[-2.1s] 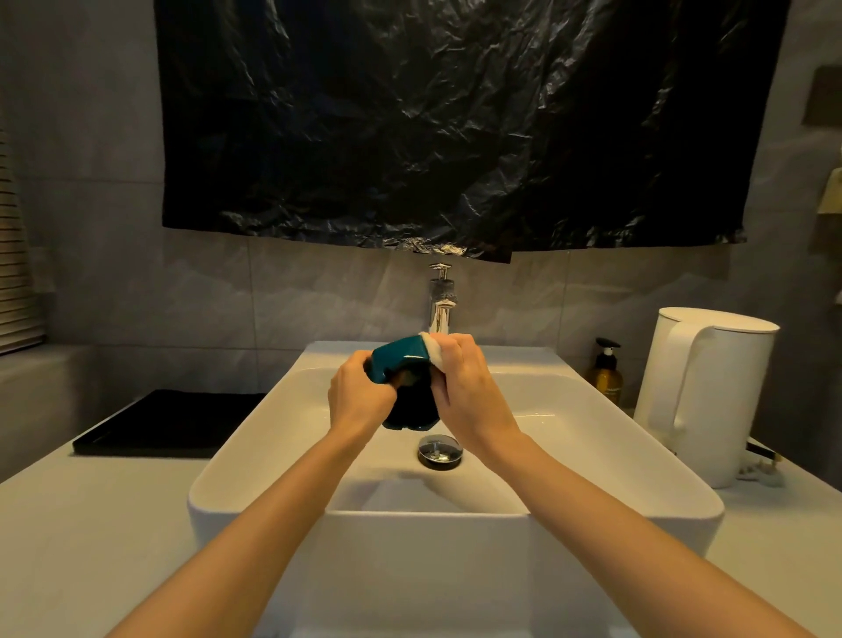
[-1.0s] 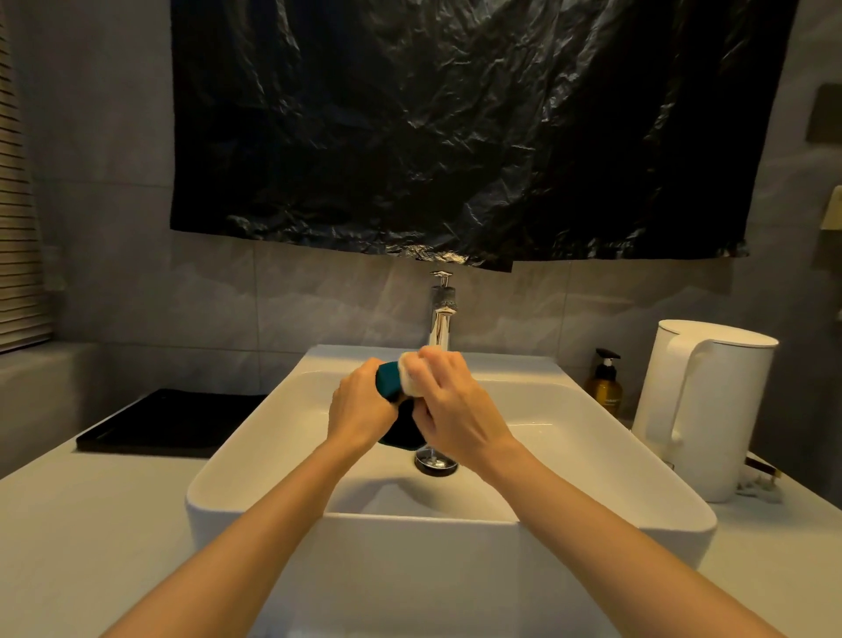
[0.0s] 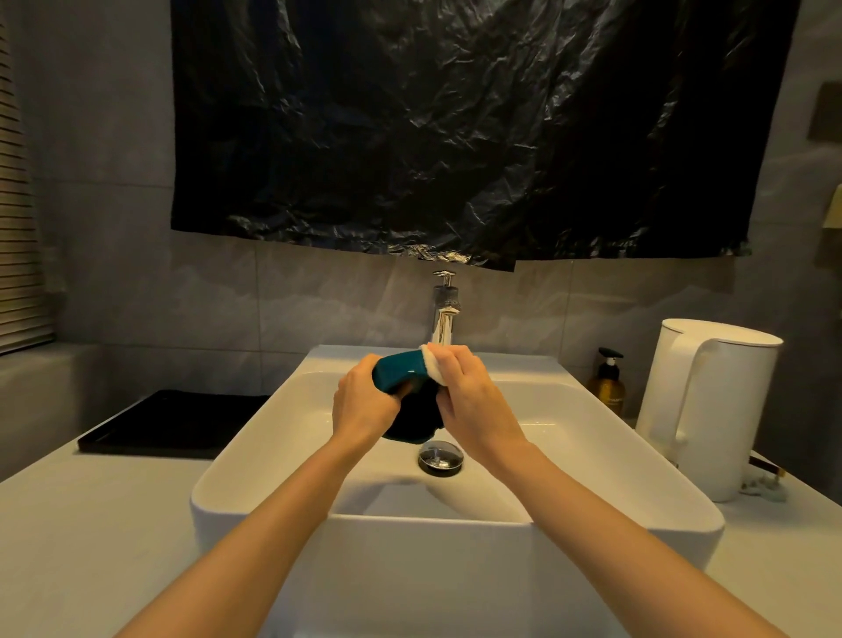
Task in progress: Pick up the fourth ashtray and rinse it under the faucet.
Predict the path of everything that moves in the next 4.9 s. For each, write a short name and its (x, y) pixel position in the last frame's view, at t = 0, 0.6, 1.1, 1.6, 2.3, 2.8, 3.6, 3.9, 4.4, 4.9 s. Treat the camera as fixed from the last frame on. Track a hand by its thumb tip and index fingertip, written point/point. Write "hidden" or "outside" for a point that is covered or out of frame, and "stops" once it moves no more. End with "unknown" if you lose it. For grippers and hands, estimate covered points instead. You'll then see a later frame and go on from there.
teal faceted ceramic ashtray: (408, 395) (421, 410) (402, 405) (408, 405) (403, 396) (421, 386) (405, 384) (415, 381) (452, 385) (452, 373)
stained white cleaning cloth: (432, 364) (417, 377) (412, 380) (420, 375) (423, 367) (451, 352) (430, 362) (455, 432) (487, 433) (476, 359)
left hand: (400, 386)/(391, 360) (420, 388)/(414, 369) (401, 378)/(395, 365) (403, 384)/(399, 362) (395, 382)/(390, 357) (407, 380)/(400, 360) (400, 385)/(390, 357) (406, 375)/(398, 355) (432, 374)/(395, 350) (437, 352)/(448, 364)
right hand: (445, 385)/(427, 347) (442, 374)/(427, 359) (424, 398)/(406, 363) (429, 401)/(411, 358) (421, 388)/(413, 345) (446, 369)/(443, 342) (431, 382)/(422, 341) (427, 389)/(438, 361) (478, 367)/(482, 372) (450, 387)/(477, 359)

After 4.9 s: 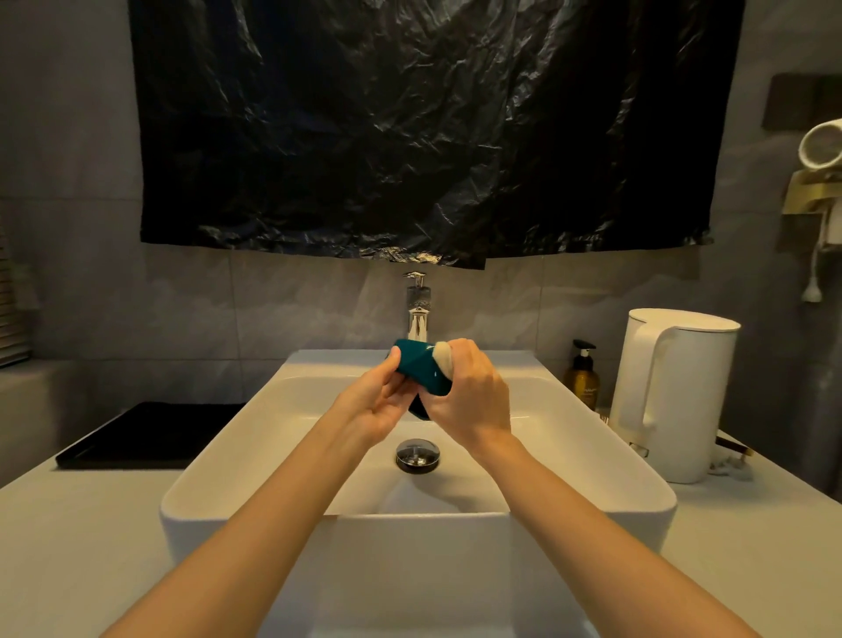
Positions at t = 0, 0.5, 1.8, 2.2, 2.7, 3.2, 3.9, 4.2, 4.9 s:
teal faceted ceramic ashtray: (420, 372) (370, 398) (363, 401) (376, 408) (383, 400) (377, 388) (361, 371) (363, 374) (356, 393)
stained white cleaning cloth: (443, 358) (422, 385) (393, 395) (424, 381) (425, 379) (435, 401) (426, 405) (425, 404) (393, 392)
left hand: (403, 353)/(415, 364) (364, 374)/(359, 377) (356, 364)/(368, 369) (372, 370)/(385, 376) (371, 363)/(386, 368) (353, 357)/(370, 359) (327, 355)/(343, 348) (330, 356)/(346, 351) (339, 363)/(350, 370)
right hand: (420, 386)/(445, 357) (416, 361)/(426, 347) (382, 399)/(374, 387) (404, 359)/(400, 351) (411, 353)/(405, 347) (417, 355)/(413, 349) (407, 364)/(404, 359) (405, 362)/(407, 358) (368, 400)/(371, 380)

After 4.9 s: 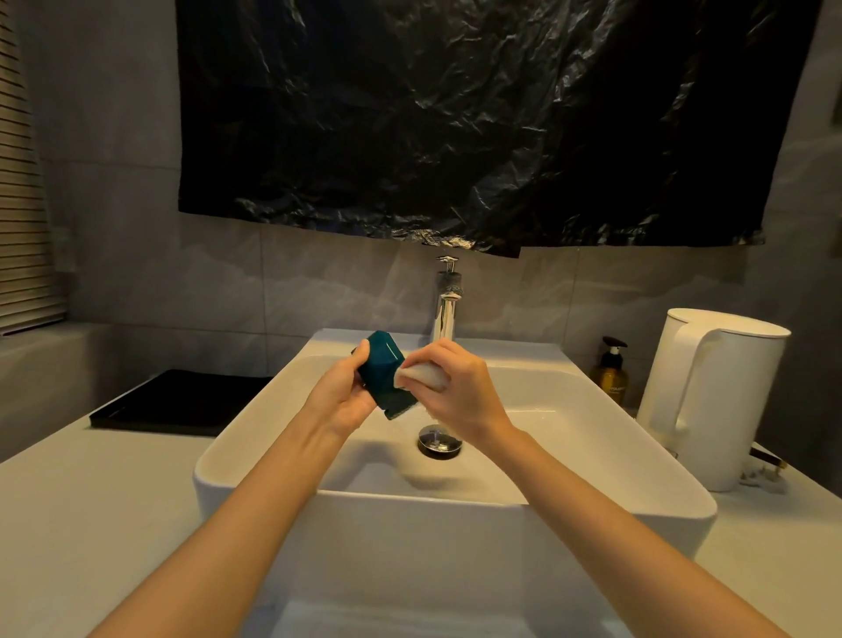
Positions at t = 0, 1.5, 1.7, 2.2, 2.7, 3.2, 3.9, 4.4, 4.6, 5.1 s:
teal faceted ceramic ashtray: (384, 375) (408, 381) (410, 383) (409, 382) (408, 380) (409, 387) (397, 375) (413, 379) (415, 377) (431, 374)
stained white cleaning cloth: (424, 376) (447, 367) (451, 376) (453, 374) (453, 380) (452, 393) (454, 402) (457, 374) (460, 383) (499, 383)
left hand: (369, 343)/(378, 351) (395, 347)/(411, 351) (399, 349)/(413, 352) (400, 349)/(415, 350) (395, 346)/(412, 349) (401, 353)/(413, 355) (384, 343)/(395, 346) (402, 347)/(415, 348) (404, 346)/(416, 348) (435, 341)/(443, 343)
right hand: (398, 382)/(402, 363) (428, 342)/(430, 333) (434, 343)/(438, 338) (434, 344)/(435, 335) (430, 354)/(433, 345) (433, 349)/(435, 347) (420, 382)/(418, 378) (433, 345)/(435, 340) (440, 357)/(438, 350) (474, 336)/(475, 327)

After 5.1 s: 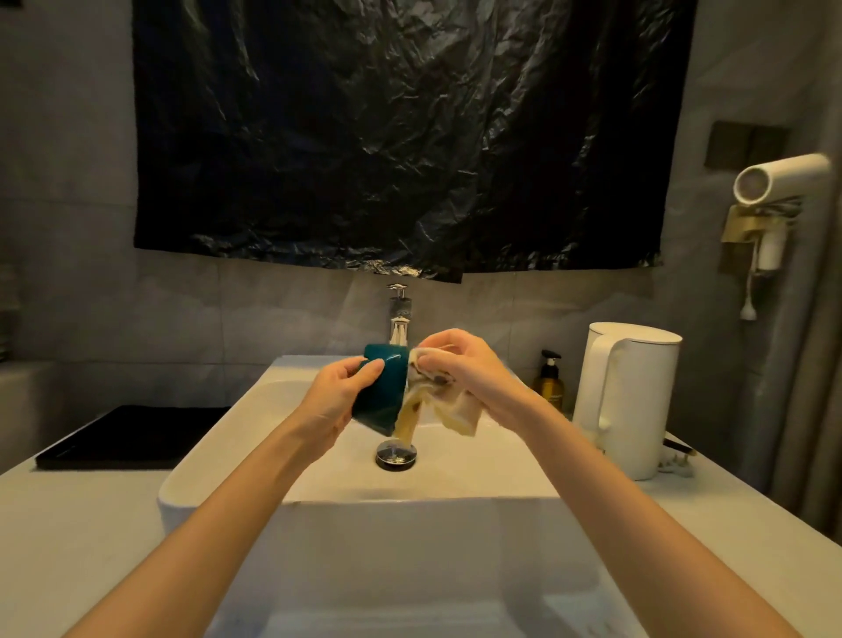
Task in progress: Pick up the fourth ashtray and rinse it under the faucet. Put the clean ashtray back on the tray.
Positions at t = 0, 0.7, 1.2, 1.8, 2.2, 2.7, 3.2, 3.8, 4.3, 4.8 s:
teal faceted ceramic ashtray: (380, 389) (542, 447) (516, 480) outside outside outside outside outside stops
stained white cleaning cloth: (439, 395) (717, 592) (694, 591) stops
left hand: (383, 361)/(391, 362) (562, 429)/(561, 420) (533, 489)/(539, 495) outside outside outside outside outside outside outside
right hand: (416, 355)/(417, 347) (670, 554)/(664, 546) (547, 522)/(527, 418) outside outside outside outside outside outside outside

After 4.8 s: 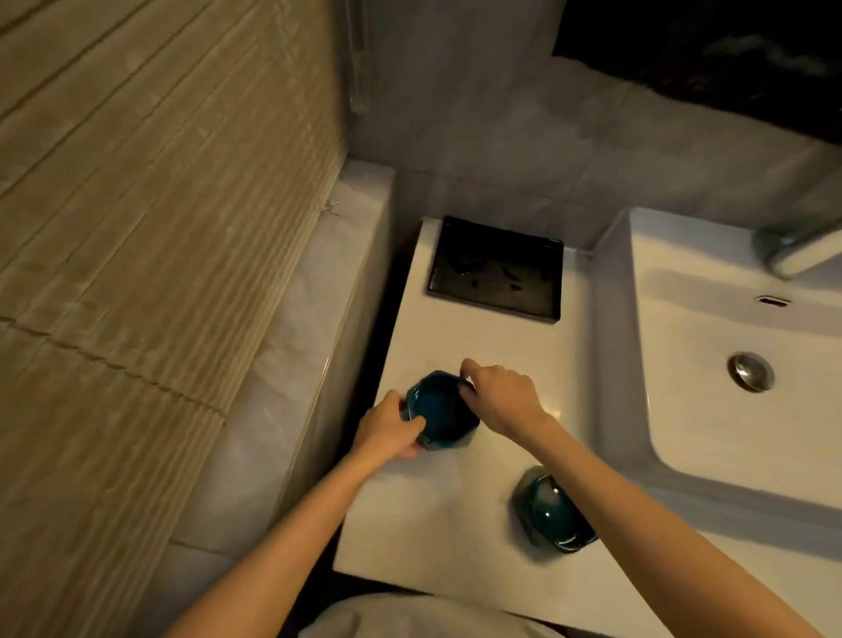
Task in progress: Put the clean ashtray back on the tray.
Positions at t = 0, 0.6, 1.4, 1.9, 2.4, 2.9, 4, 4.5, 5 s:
teal faceted ceramic ashtray: (553, 510) (553, 510) (553, 510) (553, 510) (553, 510) (554, 502) (539, 274) (533, 255) (536, 252)
teal faceted ceramic ashtray: (441, 409) (472, 261) (469, 241) stops
left hand: (421, 420)/(411, 413) (459, 271)/(447, 272) (464, 240)/(444, 245) (456, 278)/(449, 264) (514, 451)/(508, 426) (551, 508)/(539, 481) (510, 286)/(509, 266) (514, 279)/(509, 257) (477, 258)/(473, 237)
right hand: (459, 377)/(468, 371) (496, 250)/(501, 244) (487, 228)/(491, 229) (519, 277)/(513, 264) (588, 453)/(578, 433) (588, 508)/(597, 505) (557, 282)/(562, 286) (551, 260)/(554, 266) (531, 272)/(535, 262)

